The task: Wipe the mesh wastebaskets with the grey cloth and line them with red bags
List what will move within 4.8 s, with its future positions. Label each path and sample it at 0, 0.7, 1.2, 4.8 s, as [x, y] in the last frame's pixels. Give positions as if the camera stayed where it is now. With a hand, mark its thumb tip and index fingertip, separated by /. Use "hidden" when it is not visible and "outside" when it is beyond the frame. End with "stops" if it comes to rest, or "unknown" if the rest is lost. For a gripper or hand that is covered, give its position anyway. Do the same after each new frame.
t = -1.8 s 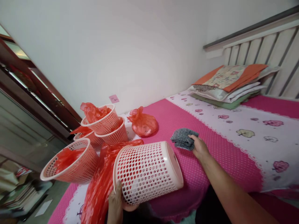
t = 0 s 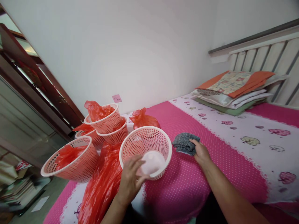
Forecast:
pink mesh wastebasket: [146, 153] [151, 150] [157, 156] [162, 170]
grey cloth: [185, 143] [187, 142] [188, 141] [153, 163]
left hand: [147, 173]/[143, 162] [130, 147]/[127, 137] [140, 140]/[143, 130] [150, 144]/[154, 141]
right hand: [188, 139]/[189, 137] [188, 139]/[188, 137] [190, 138]/[191, 136] [153, 167]/[154, 170]

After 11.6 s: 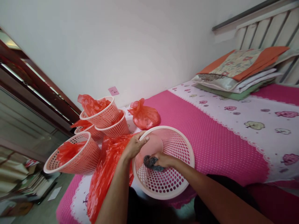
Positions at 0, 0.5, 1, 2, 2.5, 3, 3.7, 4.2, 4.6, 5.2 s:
pink mesh wastebasket: [163, 161] [163, 156] [161, 154] [164, 156] stops
grey cloth: [151, 162] [152, 161] [151, 163] [152, 160] [152, 159] [159, 163] [159, 169] [158, 171] [161, 175] [171, 170]
left hand: [151, 137]/[152, 133] [155, 127]/[157, 127] [150, 124]/[154, 127] [156, 125]/[159, 130] [155, 126]/[158, 130] stops

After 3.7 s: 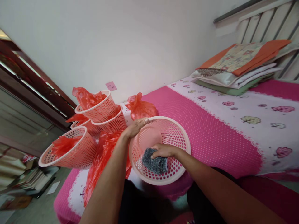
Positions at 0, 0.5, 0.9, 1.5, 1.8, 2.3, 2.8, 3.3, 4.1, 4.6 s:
pink mesh wastebasket: [159, 150] [159, 150] [159, 150] [159, 150] [157, 151] [153, 152] [155, 143] [161, 149] stops
grey cloth: [154, 162] [153, 164] [157, 167] [166, 163] [157, 132] [160, 132] [162, 129] [153, 138] [151, 153] [153, 157]
left hand: [149, 119]/[153, 123] [149, 119]/[152, 123] [148, 119]/[153, 122] [149, 119]/[153, 122] [148, 120]/[152, 123] [131, 136]/[130, 125] [136, 143]/[135, 130] [141, 147]/[141, 133] [139, 148]/[139, 135] [140, 147]/[139, 135]
right hand: [152, 160]/[149, 159] [151, 160]/[148, 159] [155, 162]/[155, 161] [161, 156]/[160, 156] [162, 135]/[159, 132] [165, 130]/[162, 128] [167, 128]/[164, 124] [158, 136]/[155, 134] [154, 151]/[152, 151] [153, 154]/[151, 153]

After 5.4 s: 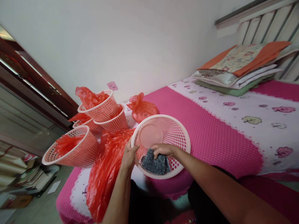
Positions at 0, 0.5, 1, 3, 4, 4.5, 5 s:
pink mesh wastebasket: [160, 146] [160, 146] [161, 147] [165, 152] [163, 150] stops
grey cloth: [154, 163] [161, 166] hidden [150, 147] [161, 161] [159, 166] [156, 167]
left hand: [141, 144]/[139, 133] [142, 143]/[140, 132] [142, 142]/[140, 132] [148, 144]/[149, 130] [146, 142]/[147, 130] stops
right hand: [154, 159]/[150, 158] [158, 162]/[157, 163] unknown

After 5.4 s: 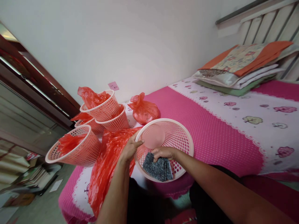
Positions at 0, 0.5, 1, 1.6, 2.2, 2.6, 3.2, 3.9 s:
pink mesh wastebasket: [164, 149] [164, 149] [163, 148] [162, 149] [161, 147] [160, 146] [160, 144] [171, 150]
grey cloth: [157, 167] [159, 169] [158, 157] [158, 142] [162, 129] [164, 126] [165, 126] [160, 133]

